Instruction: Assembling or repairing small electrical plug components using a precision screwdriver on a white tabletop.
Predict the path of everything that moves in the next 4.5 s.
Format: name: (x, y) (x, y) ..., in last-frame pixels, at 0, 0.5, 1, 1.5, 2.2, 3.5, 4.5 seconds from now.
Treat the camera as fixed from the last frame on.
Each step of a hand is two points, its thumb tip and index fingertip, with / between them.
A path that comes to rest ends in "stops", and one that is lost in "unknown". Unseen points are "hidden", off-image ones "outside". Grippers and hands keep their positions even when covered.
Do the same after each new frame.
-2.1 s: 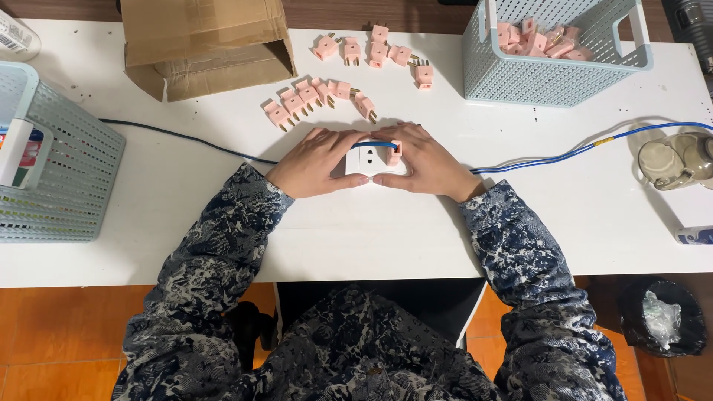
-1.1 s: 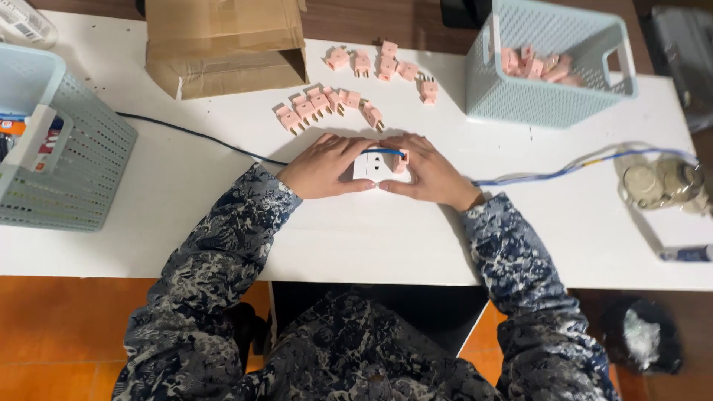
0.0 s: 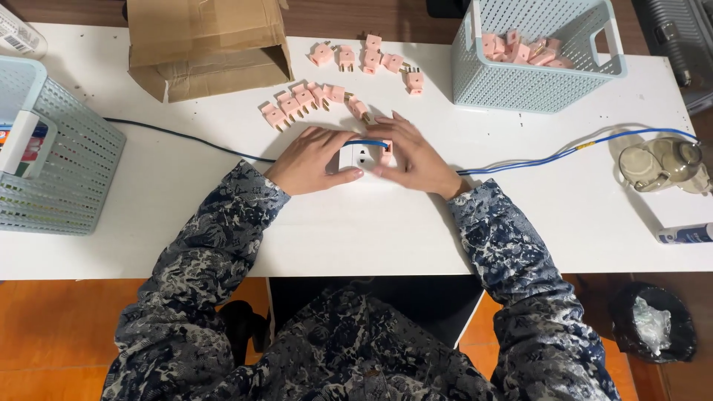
white power socket box: (367, 157) (367, 157) (367, 158) (368, 163) (377, 147) (424, 111) (427, 111)
pink plug with blue cable: (385, 151) (387, 145) (387, 146) (377, 153) (345, 126) (356, 141) (358, 141)
left hand: (359, 175)/(359, 134) (359, 175)/(357, 137) (360, 175)/(357, 138) (362, 164)/(358, 149) (318, 136)/(318, 129) (333, 146)/(330, 144) (332, 150)/(333, 141)
right hand: (368, 173)/(365, 136) (377, 150)/(378, 145) (376, 155)/(379, 143) (368, 164)/(370, 146) (366, 169)/(370, 128) (408, 128)/(415, 95) (408, 124)/(401, 115)

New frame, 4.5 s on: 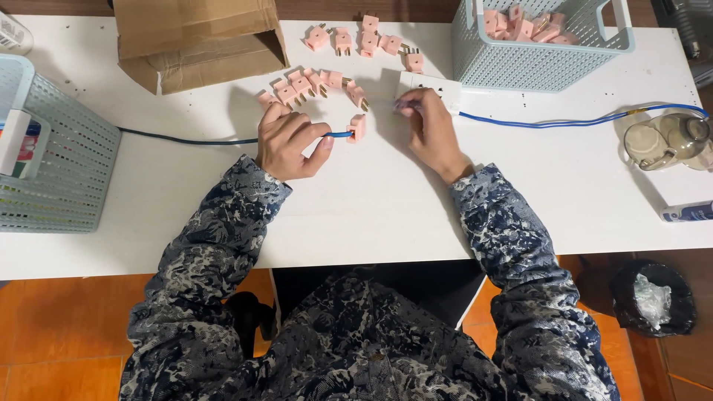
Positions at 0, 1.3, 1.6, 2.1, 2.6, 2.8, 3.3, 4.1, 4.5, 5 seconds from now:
pink plug with blue cable: (356, 128) (362, 133) (362, 137) (360, 144) (358, 146) (358, 150) stops
clear-handled screwdriver: (399, 105) (385, 139) (383, 144) (377, 154) (394, 136) (393, 140) (390, 141) (389, 143) (389, 142) (382, 108)
left hand: (330, 138)/(331, 129) (330, 129)/(351, 113) (349, 143)/(361, 122) (356, 154)/(372, 128) (355, 154)/(370, 130) (355, 161)/(370, 137) (351, 161)/(367, 139) (352, 161)/(360, 145) (350, 160)/(362, 146) (351, 158)/(368, 141)
right hand: (407, 109)/(401, 99) (362, 142)/(378, 145) (360, 149)/(373, 145) (354, 155)/(365, 148) (381, 124)/(380, 124) (374, 130)/(376, 128) (373, 131)/(380, 130) (370, 135)/(377, 137) (372, 134)/(373, 128) (389, 118)/(385, 94)

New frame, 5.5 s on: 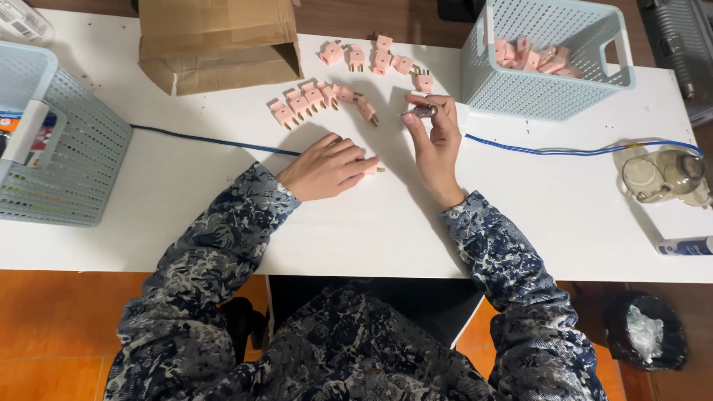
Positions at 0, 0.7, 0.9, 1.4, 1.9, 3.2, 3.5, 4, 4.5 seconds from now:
clear-handled screwdriver: (422, 111) (413, 126) (412, 127) (403, 136) (403, 137) (385, 146) (381, 147) (380, 152) (380, 155)
left hand: (361, 174)/(379, 164) (369, 175)/(375, 153) (370, 176)/(373, 159) (369, 176)/(370, 160) (369, 177)/(369, 161) (370, 178)/(363, 162) (368, 183)/(368, 163) stops
right hand: (406, 113)/(410, 95) (421, 127)/(427, 95) (415, 130)/(423, 105) (399, 138)/(412, 119) (401, 137)/(410, 116) (386, 149)/(385, 132) (378, 156)/(374, 135) (377, 152)/(369, 142) (369, 164)/(369, 140)

